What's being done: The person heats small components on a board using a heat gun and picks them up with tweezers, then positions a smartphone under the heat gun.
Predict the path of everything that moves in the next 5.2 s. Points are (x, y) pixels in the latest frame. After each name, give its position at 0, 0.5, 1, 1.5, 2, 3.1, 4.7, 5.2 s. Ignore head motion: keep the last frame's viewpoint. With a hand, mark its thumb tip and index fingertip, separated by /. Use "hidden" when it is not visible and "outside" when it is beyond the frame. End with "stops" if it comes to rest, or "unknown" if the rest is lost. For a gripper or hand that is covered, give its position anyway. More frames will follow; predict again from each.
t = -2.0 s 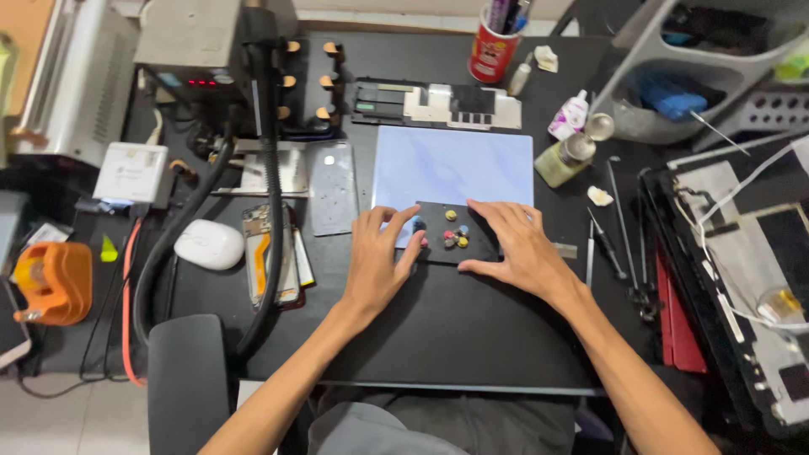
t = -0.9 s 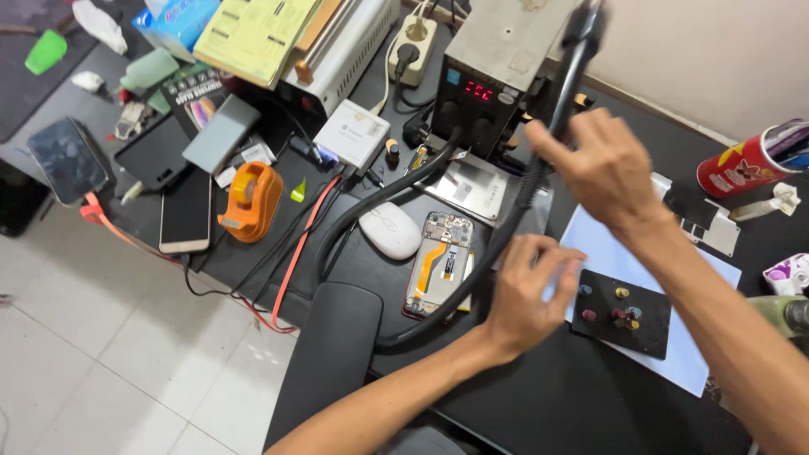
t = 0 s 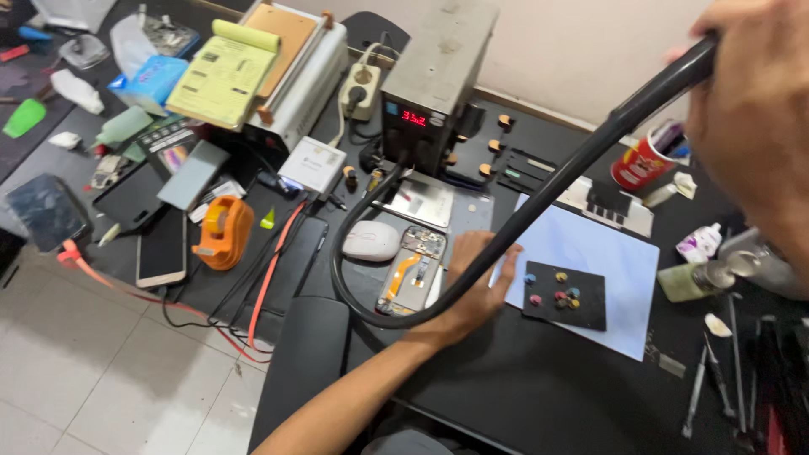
black heat gun with hose: (740, 44) (673, 236) (596, 255) (549, 233) (539, 234) (543, 243) stops
black board with colored components: (565, 296) (565, 296) (585, 304) (560, 298) stops
thin straight metal tool: hidden hidden hidden hidden (671, 138) (725, 183) hidden hidden
left hand: (511, 258)/(512, 253) (533, 261)/(524, 270) (607, 287)/(608, 255) (579, 231)/(565, 199) (569, 237)/(556, 207) (571, 245)/(562, 221) (572, 249)/(558, 228) (573, 250)/(561, 231)
right hand: (689, 84)/(701, 74) (677, 189)/(664, 187) (606, 239)/(614, 204) (615, 208)/(621, 197) (664, 144)/(673, 141) (782, 149)/(781, 148) (687, 105)/(684, 97) (714, 84)/(718, 79)

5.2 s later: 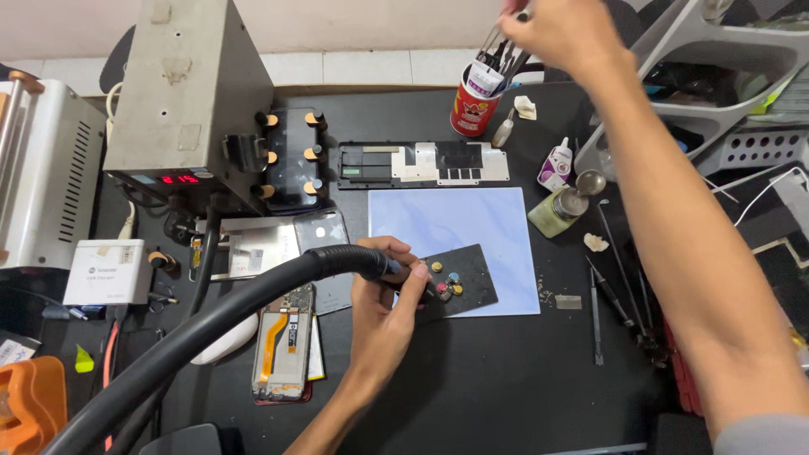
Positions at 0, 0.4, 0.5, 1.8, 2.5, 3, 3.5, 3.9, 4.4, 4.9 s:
black heat gun with hose: (401, 272) (399, 280) (403, 284) (445, 294) (439, 292) (435, 288) (443, 287) (436, 290) (421, 279) (426, 278)
curved metal tweezers: (512, 44) (605, 109) (633, 129) (522, 317) (520, 324) stops
left hand: (423, 269)/(406, 251) (423, 273)/(401, 250) (423, 278)/(403, 254) (465, 302)/(461, 281) (464, 303)/(460, 282) (456, 297)/(450, 282) (467, 304)/(459, 280) (463, 294)/(454, 281) (448, 283)/(437, 268) (450, 283)/(440, 268)

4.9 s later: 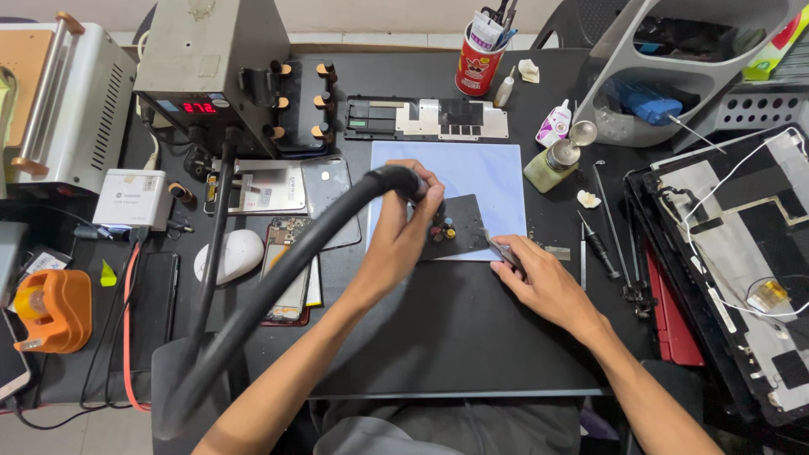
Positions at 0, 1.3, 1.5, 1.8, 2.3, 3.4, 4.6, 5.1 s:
left hand: (437, 192)/(429, 179) (420, 186)/(415, 175) (427, 188)/(423, 177) (437, 195)/(432, 185) (440, 200)/(432, 184) (447, 203)/(442, 196) stops

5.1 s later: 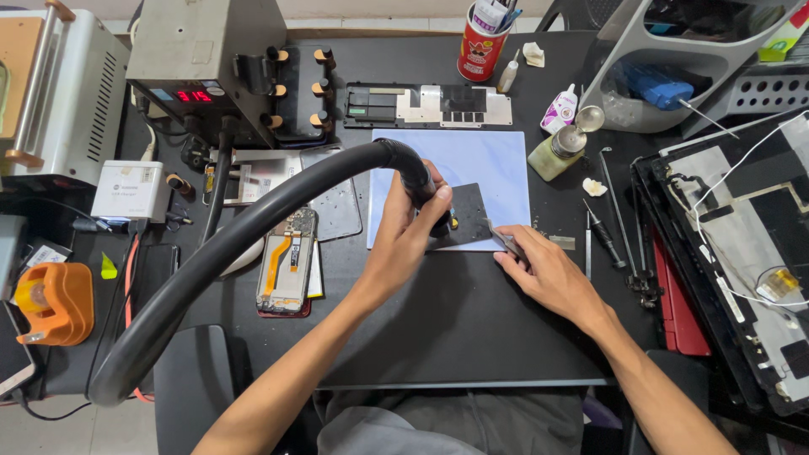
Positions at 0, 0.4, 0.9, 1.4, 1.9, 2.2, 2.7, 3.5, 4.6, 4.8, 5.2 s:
left hand: (446, 191)/(441, 184) (444, 192)/(438, 178) (443, 192)/(436, 178) (441, 190)/(435, 177) (442, 192)/(438, 178) (454, 197)/(448, 184) (457, 198)/(451, 185) stops
right hand: (498, 259)/(498, 233) (498, 257)/(498, 234) (498, 258)/(497, 233) (499, 257)/(499, 233) (505, 247)/(505, 231) (504, 246)/(503, 228) (502, 248)/(501, 232) (512, 240)/(513, 226) stops

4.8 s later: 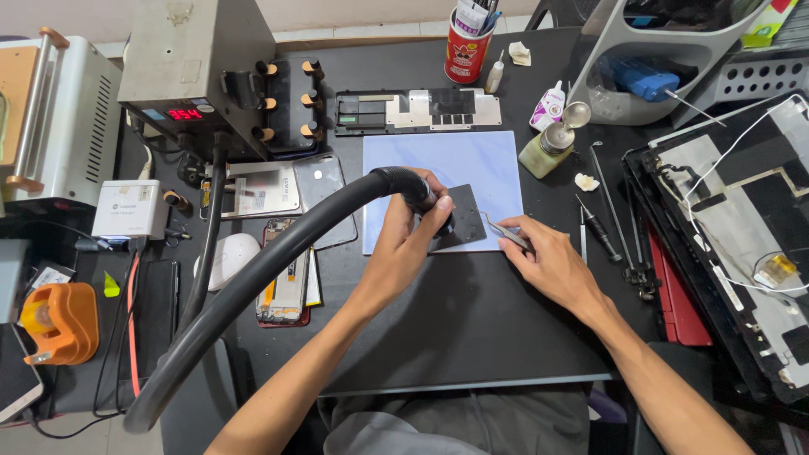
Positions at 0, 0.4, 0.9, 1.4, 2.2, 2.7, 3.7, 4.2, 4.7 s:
left hand: (447, 204)/(442, 193) (447, 205)/(442, 193) (448, 205)/(443, 193) (448, 205)/(443, 194) (448, 205)/(443, 194) (447, 205)/(443, 193) (449, 205)/(442, 193) (448, 205)/(443, 193) (433, 193)/(425, 179)

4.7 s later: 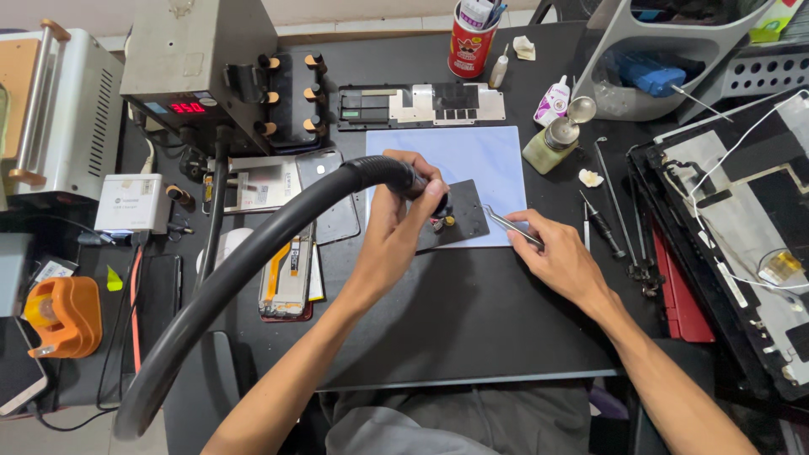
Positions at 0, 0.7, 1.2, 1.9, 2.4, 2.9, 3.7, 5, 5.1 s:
curved metal tweezers: (513, 226) (513, 224) (512, 224) (512, 224) (509, 224) (507, 223) (506, 223) (483, 245) (479, 246)
left hand: (436, 188)/(428, 174) (426, 182)/(420, 173) (446, 195)/(439, 182) stops
right hand: (511, 236)/(510, 216) (512, 232)/(516, 222) (511, 232)/(515, 224) (511, 233)/(515, 223) (512, 232)/(512, 222) (511, 232)/(514, 223) (511, 233)/(516, 227) (500, 248)/(500, 253) (496, 250)/(492, 256)

